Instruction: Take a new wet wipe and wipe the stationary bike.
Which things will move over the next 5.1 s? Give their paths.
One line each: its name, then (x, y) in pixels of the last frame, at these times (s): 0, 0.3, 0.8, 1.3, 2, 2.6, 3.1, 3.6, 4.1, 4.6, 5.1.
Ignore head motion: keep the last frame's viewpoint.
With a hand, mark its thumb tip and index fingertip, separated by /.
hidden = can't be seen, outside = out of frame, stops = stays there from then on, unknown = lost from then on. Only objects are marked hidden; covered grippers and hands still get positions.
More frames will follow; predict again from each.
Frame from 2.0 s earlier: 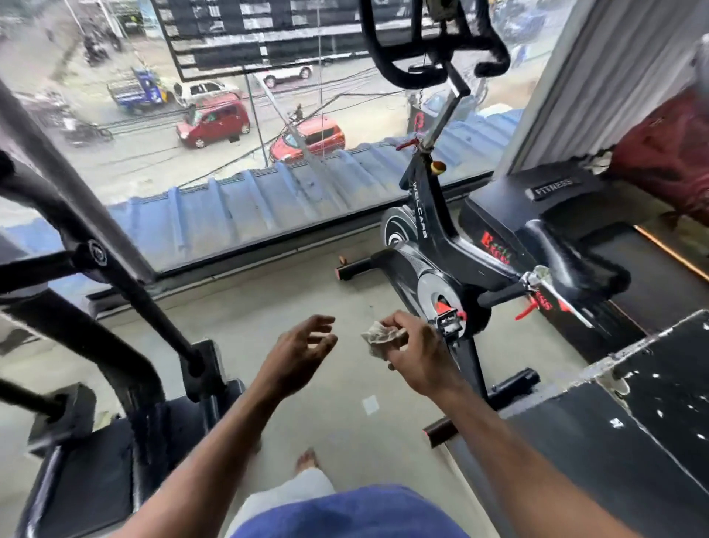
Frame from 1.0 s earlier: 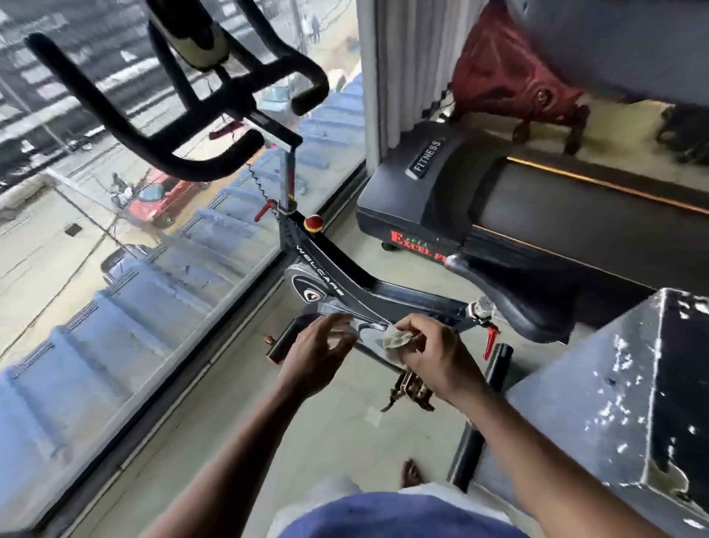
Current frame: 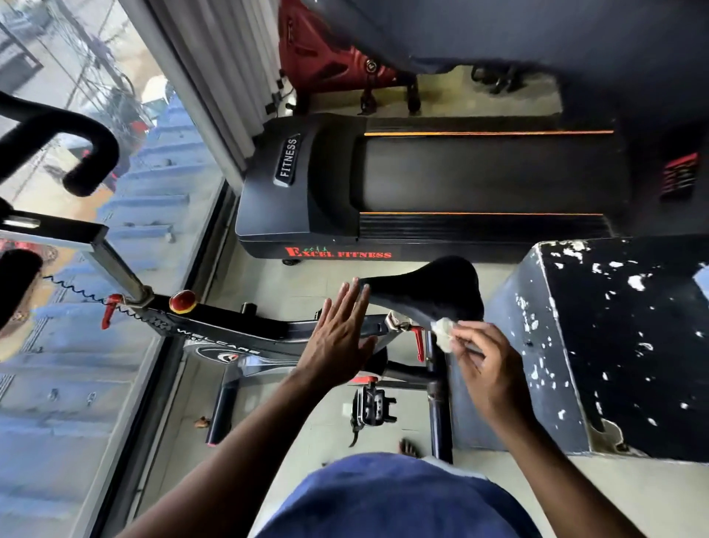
crumpled white wet wipe: (444, 333) (452, 310) (448, 304) (436, 304) (462, 280) (450, 262) (452, 264) (453, 259) (404, 275) (466, 266) (475, 301)
left hand: (376, 333)/(363, 281) (378, 334)/(366, 280) (379, 337)/(366, 282) (401, 334)/(388, 279) (405, 330)/(387, 276) (411, 330)/(392, 276) (418, 329)/(394, 277) (393, 328)/(373, 279) (381, 329)/(373, 278) (375, 331)/(372, 283) (395, 293)/(407, 269)
right hand: (456, 342)/(454, 336) (469, 319)/(461, 308) (460, 314)/(451, 307) (453, 309)/(440, 307) (479, 289)/(472, 288) (465, 261)/(450, 262) (465, 265)/(454, 266) (464, 257)/(452, 259) (407, 272)/(402, 280) (477, 270)/(469, 261) (486, 303)/(480, 297)

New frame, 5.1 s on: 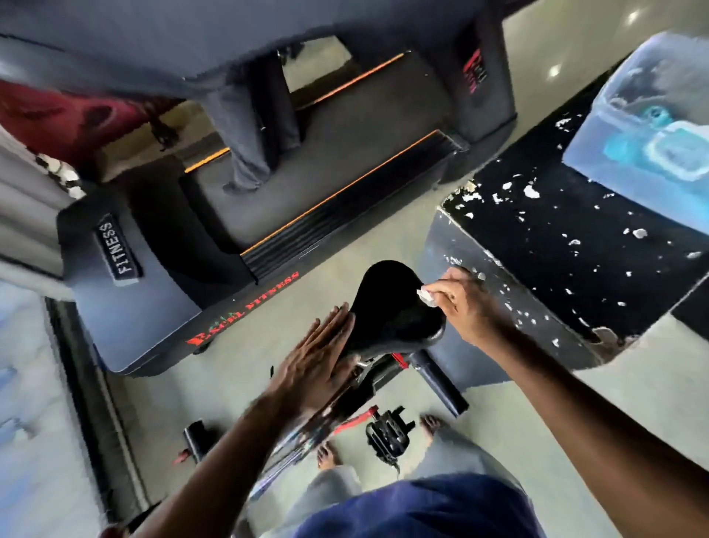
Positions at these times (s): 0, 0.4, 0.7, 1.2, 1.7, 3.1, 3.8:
crumpled white wet wipe: (427, 296) (363, 349) (453, 312) (366, 358) (439, 344) (415, 339) (300, 371)
left hand: (356, 351)/(346, 310) (409, 285)/(411, 266) (413, 281)/(423, 262) (410, 278)/(424, 266) (411, 278)/(424, 266) (405, 287)/(416, 264) (400, 285)/(417, 260)
right hand: (437, 291)/(427, 289) (370, 351)/(365, 346) (458, 315)/(454, 310) (363, 364)/(364, 360) (437, 345)/(439, 343) (423, 341)/(419, 333) (308, 373)/(306, 369)

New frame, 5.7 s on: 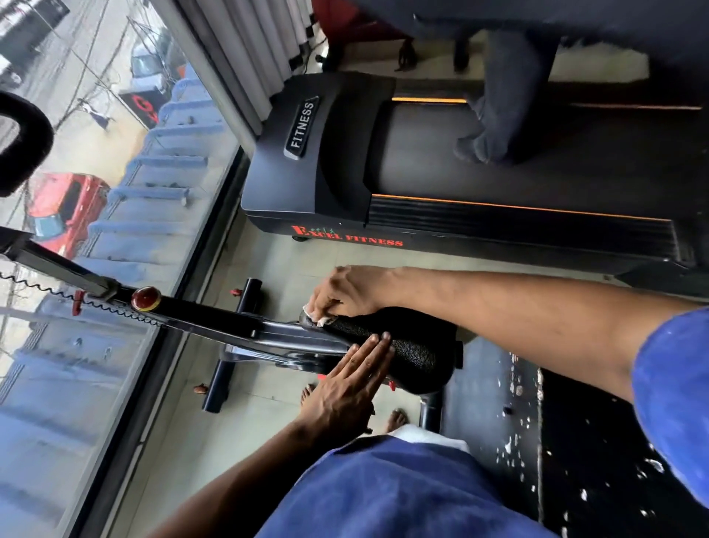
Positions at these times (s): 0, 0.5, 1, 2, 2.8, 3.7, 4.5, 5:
crumpled white wet wipe: (317, 316) (323, 311) (328, 306) (446, 301) (384, 369) outside outside outside

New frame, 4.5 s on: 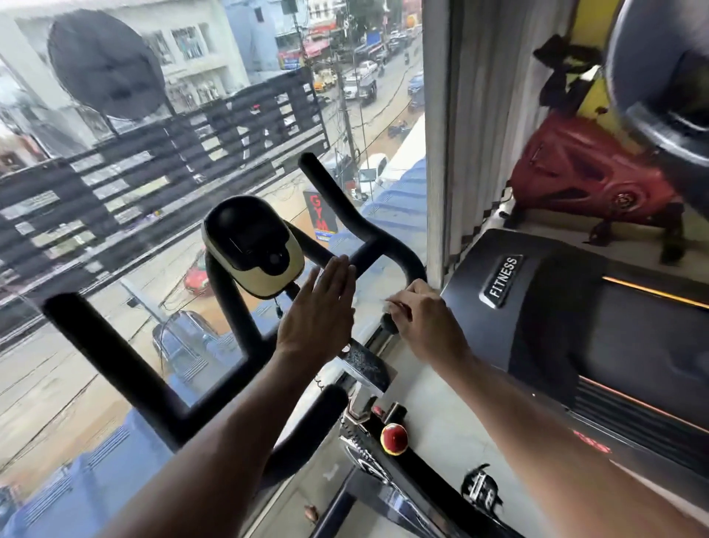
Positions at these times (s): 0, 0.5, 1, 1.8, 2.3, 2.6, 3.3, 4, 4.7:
crumpled white wet wipe: (391, 307) (382, 313) (395, 302) (404, 273) (393, 258) (398, 245) (393, 254) (418, 302) (386, 247)
left hand: (349, 307)/(345, 264) (345, 305)/(346, 262) (348, 286)/(348, 251) (357, 278)/(363, 238) (364, 269)/(364, 238) (366, 270)/(367, 236) (363, 269)/(365, 237) (362, 269)/(368, 235) (356, 271)/(340, 243)
right hand: (389, 302)/(388, 299) (385, 312)/(382, 311) (396, 299)/(394, 299) (409, 269)/(401, 272) (398, 257)/(392, 261) (400, 243)/(393, 239) (397, 252)/(393, 251) (420, 310)/(419, 301) (390, 247)/(392, 246)

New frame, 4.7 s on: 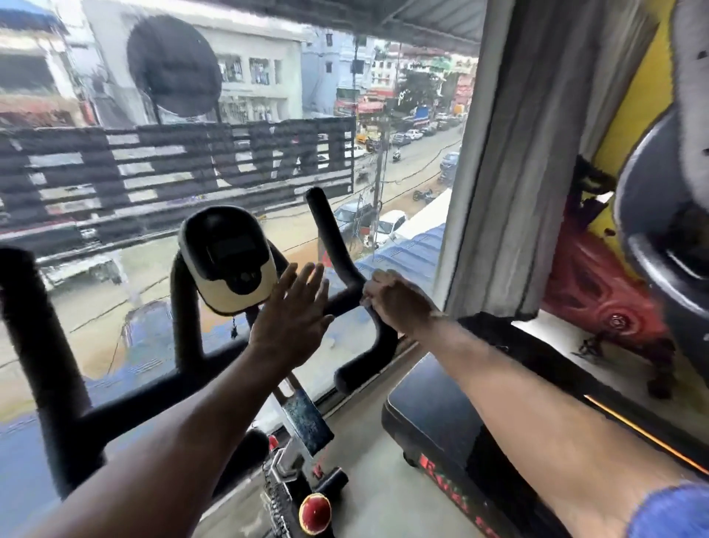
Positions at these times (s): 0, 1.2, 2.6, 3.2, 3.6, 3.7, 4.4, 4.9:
crumpled white wet wipe: (366, 298) hidden (346, 360) (346, 396) (339, 387) (336, 386) (364, 389) hidden
left hand: (327, 314)/(320, 281) (324, 315)/(323, 285) (316, 314)/(319, 287) (325, 319)/(330, 286) (325, 317)/(331, 286) (327, 317)/(338, 285) (335, 314)/(345, 281) (340, 312)/(349, 280)
right hand: (370, 300)/(372, 300) (333, 380)/(337, 384) (350, 364)/(349, 364) (342, 396)/(338, 381) (345, 384)/(336, 366) (338, 392)/(329, 371) (365, 385)/(367, 359) (383, 341)/(375, 330)

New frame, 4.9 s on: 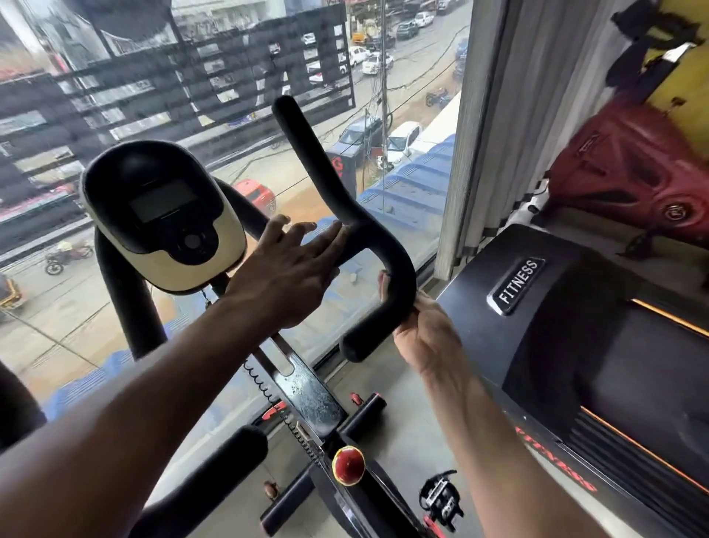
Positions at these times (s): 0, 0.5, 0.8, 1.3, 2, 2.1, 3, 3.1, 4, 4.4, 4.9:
crumpled white wet wipe: hidden hidden hidden (392, 227) (371, 220) (359, 219) (335, 206) (339, 211) (289, 138) (347, 221) (274, 109)
left hand: (337, 263)/(344, 218) (335, 263)/(342, 218) (333, 259)/(342, 218) (332, 260)/(340, 219) (310, 280)/(307, 235) (313, 277)/(308, 234) (312, 268)/(295, 221) (313, 270)/(292, 223) (318, 276)/(292, 230) stops
right hand: (398, 288)/(388, 275) (397, 289)/(391, 267) (372, 256)/(368, 241) (391, 229)/(388, 219) (396, 216)/(373, 215) (377, 218)/(359, 221) (352, 202)/(337, 204) (351, 206)/(340, 212) (304, 136)/(299, 140) (350, 214)/(348, 221) (288, 114)/(284, 120)

